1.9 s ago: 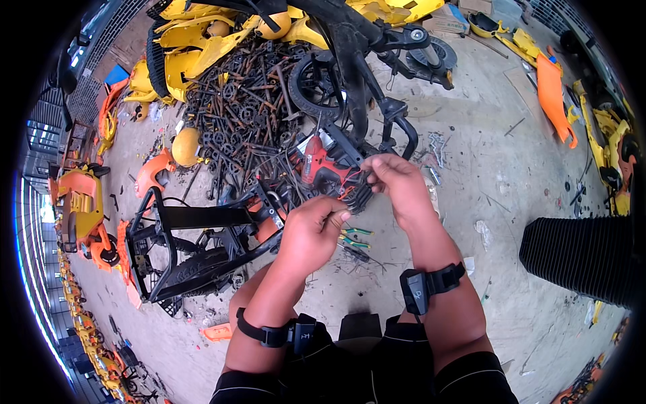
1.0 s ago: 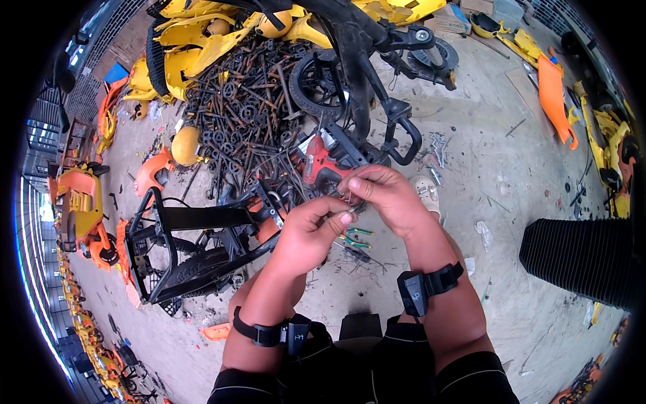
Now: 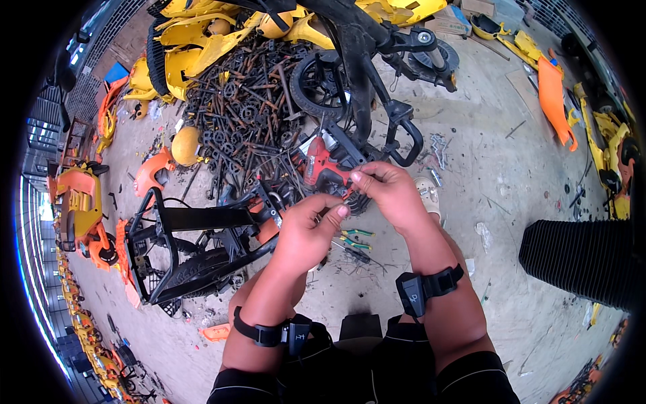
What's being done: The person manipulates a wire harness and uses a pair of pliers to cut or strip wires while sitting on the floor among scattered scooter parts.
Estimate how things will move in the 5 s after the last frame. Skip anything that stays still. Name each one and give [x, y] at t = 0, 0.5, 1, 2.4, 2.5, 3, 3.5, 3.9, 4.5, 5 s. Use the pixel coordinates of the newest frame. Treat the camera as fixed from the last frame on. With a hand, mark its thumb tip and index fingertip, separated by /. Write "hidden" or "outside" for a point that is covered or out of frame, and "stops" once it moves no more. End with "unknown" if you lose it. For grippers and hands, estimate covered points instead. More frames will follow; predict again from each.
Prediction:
left hand: [346, 210]/[344, 209] [348, 214]/[345, 212] [347, 213]/[344, 209] [334, 200]/[334, 194] [336, 203]/[335, 196] [342, 206]/[341, 199] [340, 203]/[340, 196] [334, 200]/[339, 193] [335, 200]/[339, 195] [328, 196]/[330, 190]
right hand: [355, 176]/[352, 176] [355, 174]/[348, 176] [350, 174]/[344, 179] [353, 200]/[348, 217] [354, 201]/[349, 217] [350, 210]/[355, 227] [346, 210]/[350, 228] [343, 208]/[340, 215] [346, 212]/[343, 218] [339, 206]/[335, 212]

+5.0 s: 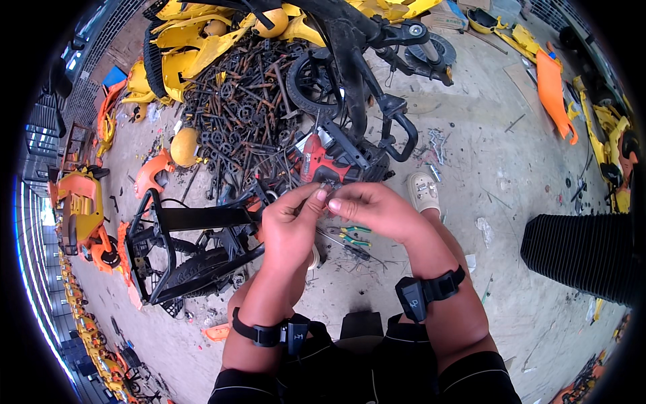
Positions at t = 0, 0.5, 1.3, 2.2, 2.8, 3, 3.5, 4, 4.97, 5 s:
left hand: [322, 193]/[324, 187] [323, 193]/[320, 186] [324, 191]/[321, 183] [325, 191]/[325, 183] [324, 188]/[325, 179] [324, 187]/[324, 179] [321, 188]/[322, 180] [330, 191]/[327, 183] [311, 186]/[316, 181] [306, 184]/[313, 180]
right hand: [333, 203]/[330, 210] [330, 211]/[331, 215] [333, 210]/[332, 209] [330, 213]/[336, 202] stops

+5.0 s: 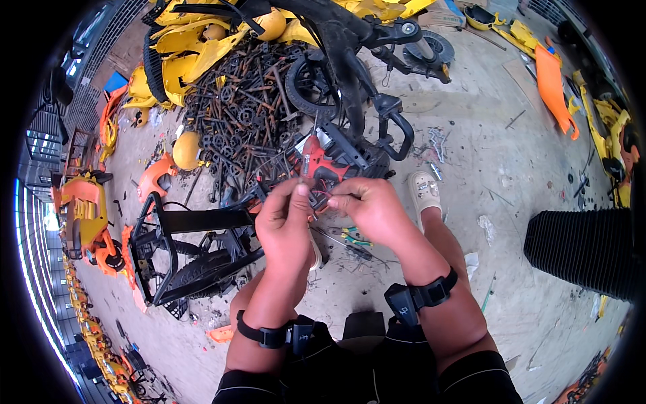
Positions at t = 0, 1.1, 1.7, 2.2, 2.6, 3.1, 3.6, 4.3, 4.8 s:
thin red and black wire harness: [318, 197] [332, 198] [303, 199] [254, 221] [229, 223] [228, 211] [253, 183] [260, 137] [285, 152]
green and yellow pliers: [352, 236] [352, 236] [352, 236] [352, 236] [352, 236] [350, 234] [330, 240] [338, 211] [329, 279]
left hand: [302, 185]/[309, 181] [331, 204]/[337, 202] [302, 208]/[312, 202] [255, 227]/[261, 219] [234, 229]/[230, 222] [236, 213]/[233, 212] [254, 186]/[258, 185] [259, 143]/[269, 144] [285, 161]/[292, 159]
right hand: [333, 203]/[333, 199] [342, 211]/[339, 218] [351, 222]/[356, 225] [383, 248]/[385, 245] [379, 255]/[385, 242] [366, 255]/[373, 247] [354, 253]/[363, 253] [439, 217]/[446, 181] [389, 242]/[385, 214]

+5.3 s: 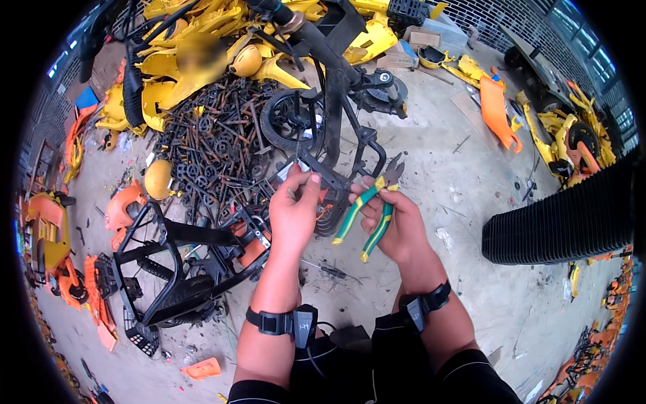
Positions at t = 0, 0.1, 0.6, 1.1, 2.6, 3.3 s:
thin red and black wire harness: [312, 174] [321, 173] [327, 173] [332, 173] [341, 185] [341, 187]
green and yellow pliers: [373, 200] [381, 204] [364, 197] [358, 201] [366, 201] [369, 203]
left hand: [317, 177]/[318, 178] [323, 177]/[323, 177] [324, 173]/[329, 176] [325, 172]/[326, 173] [336, 186]/[335, 185] [337, 189]/[338, 187]
right hand: [382, 192]/[368, 181] [376, 204]/[360, 193] [341, 229]/[334, 208] [332, 236]/[324, 215] [336, 232]/[335, 213] [344, 233]/[338, 206]

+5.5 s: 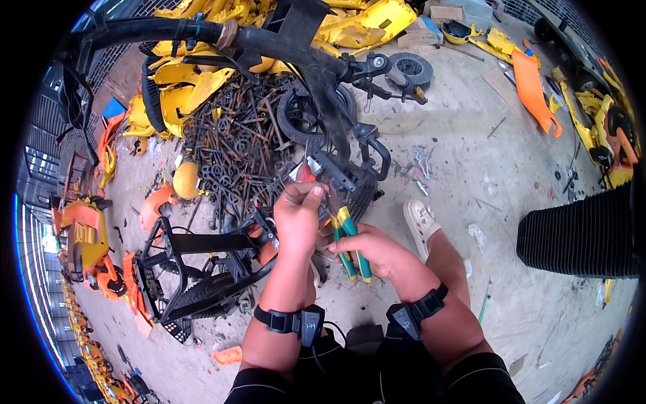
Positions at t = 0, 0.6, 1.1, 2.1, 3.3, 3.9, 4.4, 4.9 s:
thin red and black wire harness: [322, 188] [321, 199] [331, 205] [332, 205] stops
left hand: [317, 189]/[321, 188] [315, 201]/[316, 199] [328, 209]/[326, 209] [329, 208]/[329, 210] [332, 206]/[331, 201] stops
right hand: [333, 243]/[327, 233] [340, 244]/[332, 239] [354, 236]/[353, 228] [353, 247]/[346, 220] [342, 235]/[347, 221] [335, 238]/[336, 224] [337, 244]/[335, 229] [336, 243]/[335, 223]

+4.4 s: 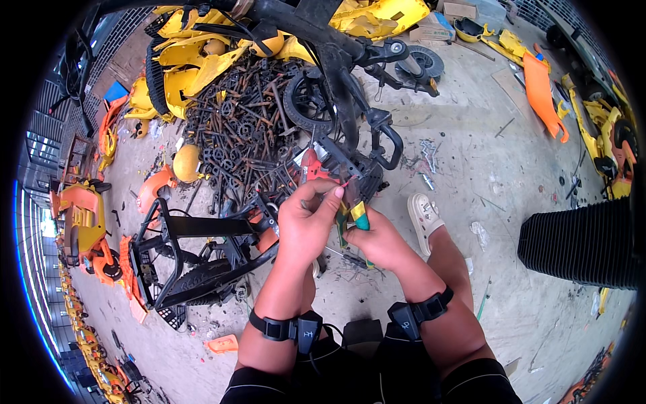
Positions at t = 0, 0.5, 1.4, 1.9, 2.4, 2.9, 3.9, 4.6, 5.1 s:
thin red and black wire harness: [343, 186] [341, 187] [341, 187] [342, 186] [339, 183] [340, 184] [325, 179] [320, 180] [327, 140]
green and yellow pliers: [354, 213] [352, 212] [353, 213] [354, 211] [355, 208] [358, 209] [340, 215] [340, 216] [342, 173]
left hand: [339, 191]/[339, 190] [336, 191]/[337, 191] [337, 190]/[337, 191] [338, 189]/[338, 188] [338, 184]/[337, 185] [343, 189]/[341, 193] [339, 182]/[341, 190] [352, 189]/[357, 208] [338, 142]/[329, 135]
right hand: [343, 234]/[341, 218] [342, 232]/[342, 211] [346, 232]/[341, 213] [345, 230]/[343, 215] [341, 223]/[342, 212] [342, 223]/[343, 217] [337, 242]/[321, 247] [332, 230]/[322, 243] [337, 203]/[325, 208]

